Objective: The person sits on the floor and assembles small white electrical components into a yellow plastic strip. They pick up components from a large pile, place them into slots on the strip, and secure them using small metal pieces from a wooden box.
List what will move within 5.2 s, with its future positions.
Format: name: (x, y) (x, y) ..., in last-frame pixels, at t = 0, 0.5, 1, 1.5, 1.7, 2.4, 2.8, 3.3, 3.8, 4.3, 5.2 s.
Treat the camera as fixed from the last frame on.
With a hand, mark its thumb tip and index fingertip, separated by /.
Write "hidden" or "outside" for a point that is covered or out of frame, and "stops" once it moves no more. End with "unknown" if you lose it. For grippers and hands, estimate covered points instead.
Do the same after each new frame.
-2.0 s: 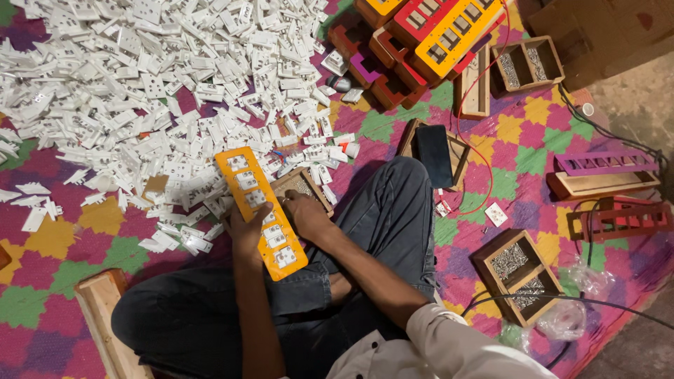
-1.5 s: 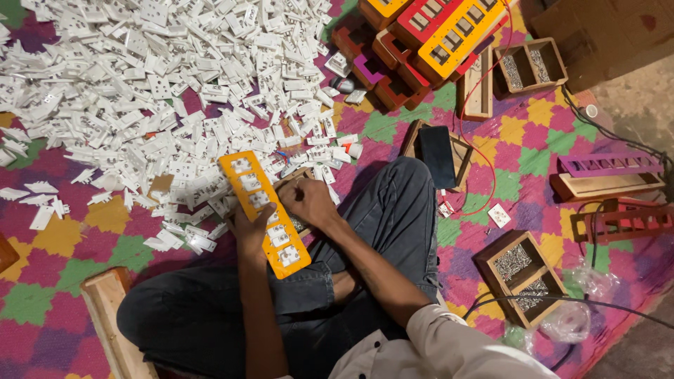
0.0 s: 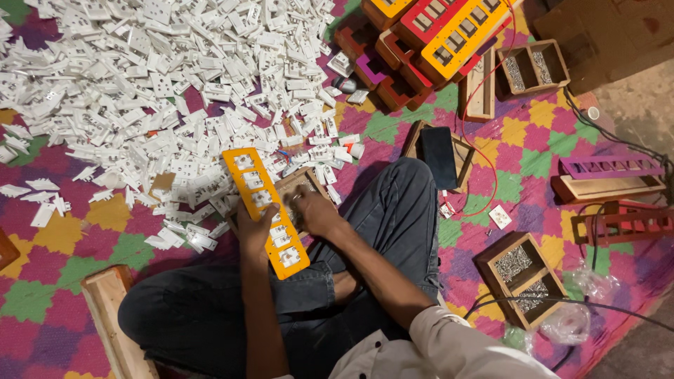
yellow switch panel strip: (265, 214) (266, 216) (268, 214) (270, 213) (270, 214) (265, 213) (265, 215) (254, 211) (260, 212) (276, 216) (282, 217)
left hand: (276, 207)/(258, 193) (276, 207)/(255, 192) (277, 207)/(258, 192) (281, 209)/(264, 193) (282, 210)/(265, 192) (269, 207)/(263, 195) (268, 207)/(261, 196) (260, 209)/(252, 193) (265, 209)/(254, 192) (282, 214)/(280, 196) (290, 219)/(280, 187)
right hand: (296, 213)/(289, 198) (301, 210)/(296, 205) (299, 209)/(291, 199) (284, 198)/(280, 194) (284, 200)/(280, 195) (273, 209)/(272, 197) (272, 207)/(270, 195) (274, 208)/(278, 204) (272, 222)/(270, 213) (290, 188)/(280, 185) (292, 173)/(295, 188)

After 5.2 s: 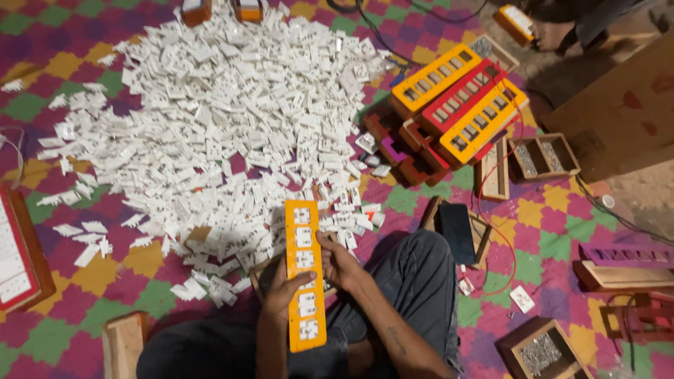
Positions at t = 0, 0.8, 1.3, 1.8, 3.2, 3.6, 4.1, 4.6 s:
yellow switch panel strip: (305, 275) (304, 266) (296, 265) (290, 280) (300, 279) (298, 274) (293, 273) (292, 277)
left hand: (313, 276)/(306, 246) (292, 254)/(311, 253) (290, 256)/(302, 250) (286, 256)/(298, 256) (298, 260)/(300, 248) (293, 258)/(302, 250) (287, 255)/(298, 250) (283, 256)/(299, 250)
right hand: (319, 235)/(320, 248) (318, 234)/(308, 236) (318, 241)/(316, 243) (315, 273)/(312, 266) (313, 248)/(310, 246) (313, 244)/(311, 243) (306, 247)/(315, 244) (309, 249)/(314, 247)

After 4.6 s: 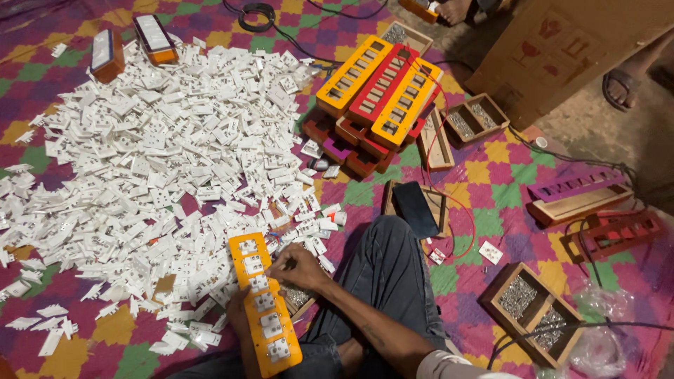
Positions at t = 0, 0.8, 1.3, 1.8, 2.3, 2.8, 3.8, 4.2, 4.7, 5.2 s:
yellow switch panel strip: (264, 304) (254, 306) (260, 310) (263, 311) (264, 315) (272, 315) (259, 318) (268, 316) stops
left hand: (248, 286)/(265, 276) (228, 299)/(244, 283) (240, 297)/(262, 281) (244, 298)/(265, 279) (244, 299)/(268, 284) (254, 297)/(273, 285) (236, 300)/(260, 284) (252, 294)/(268, 281) (258, 294)/(265, 275) (260, 294)/(263, 275)
right hand: (269, 272)/(275, 268) (273, 301)/(273, 293) (275, 272)/(271, 271) (276, 275)/(268, 270) (275, 274)/(268, 277) (280, 258)/(287, 264) (292, 294)/(288, 290) (277, 268)/(277, 271) stops

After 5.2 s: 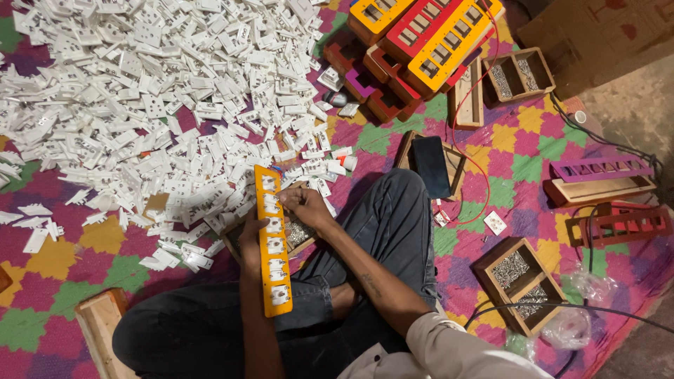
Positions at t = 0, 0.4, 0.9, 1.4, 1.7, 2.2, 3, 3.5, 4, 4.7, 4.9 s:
yellow switch panel strip: (273, 241) (268, 243) (262, 245) (260, 246) (259, 245) (248, 254) (252, 253) (258, 254) stops
left hand: (264, 222)/(267, 202) (253, 223)/(270, 209) (240, 225)/(262, 206) (234, 223)/(258, 204) (234, 223)/(259, 207) (225, 222)/(256, 209) (224, 225)/(251, 209) (238, 222)/(269, 207) (240, 221)/(271, 207) (242, 219)/(273, 207) (240, 220)/(268, 207)
right hand: (282, 198)/(278, 200) (277, 201)/(278, 198) (272, 207)/(272, 198) (275, 203)/(271, 192) (284, 205)/(271, 189) (261, 249)/(262, 236) (264, 228)/(270, 224) (284, 204)/(276, 196) (283, 202)/(274, 193) (281, 194)/(273, 191) (290, 183)/(277, 192)

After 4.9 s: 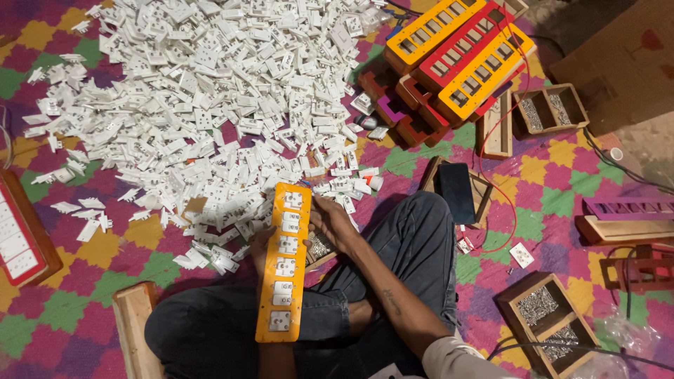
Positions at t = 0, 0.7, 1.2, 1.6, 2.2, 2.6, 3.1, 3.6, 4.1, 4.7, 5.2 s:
yellow switch panel strip: (284, 262) (287, 265) (284, 263) (285, 263) (290, 264) (281, 261) (284, 256) (292, 248) (296, 216) (333, 191) (324, 185)
left hand: (271, 228)/(297, 218) (278, 229)/(301, 220) (270, 228)/(296, 219) (272, 226)/(295, 220) (286, 229)/(298, 218) (264, 226)/(289, 212) (265, 225)/(292, 213) (278, 220)/(295, 211) (263, 218)/(255, 198) (270, 214)/(284, 208) (298, 207)/(297, 201)
right hand: (320, 198)/(307, 206) (315, 200)/(307, 208) (307, 233)/(305, 225) (307, 230)/(310, 222) (310, 210)/(307, 211) (299, 212)/(304, 206) (298, 213)/(303, 206) (301, 208)/(300, 207) (290, 229)/(299, 203) (340, 178)/(313, 184) (331, 171)/(312, 182)

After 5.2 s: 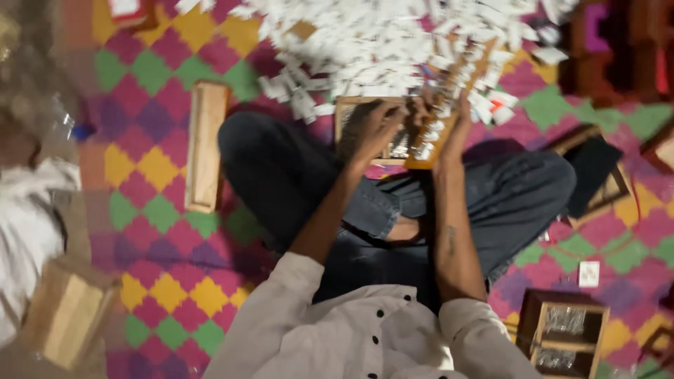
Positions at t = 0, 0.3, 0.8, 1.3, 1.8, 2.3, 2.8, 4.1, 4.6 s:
yellow switch panel strip: (448, 105) (414, 76) (166, 118) (183, 148) (149, 111) (314, 80) (423, 83) hidden outside
long wooden base box: (206, 146) (206, 146) (206, 146) (190, 133) (174, 120) (345, 65) (431, 112) outside outside
left hand: (402, 113)/(404, 106) (416, 110)/(398, 92) (193, 129)/(136, 114) (212, 170)/(173, 153) (191, 134)/(162, 130) (347, 119)/(289, 90) (348, 110)/(362, 115) (355, 109)/(364, 112) (375, 149)/(376, 121)
right hand: (467, 95)/(436, 95) (449, 105)/(442, 73) (386, 123)/(383, 119) (366, 137)/(371, 126) (366, 137)/(374, 118) (326, 204)/(349, 157) (451, 144)/(437, 127) (393, 146)/(393, 131) (396, 152)/(397, 123)

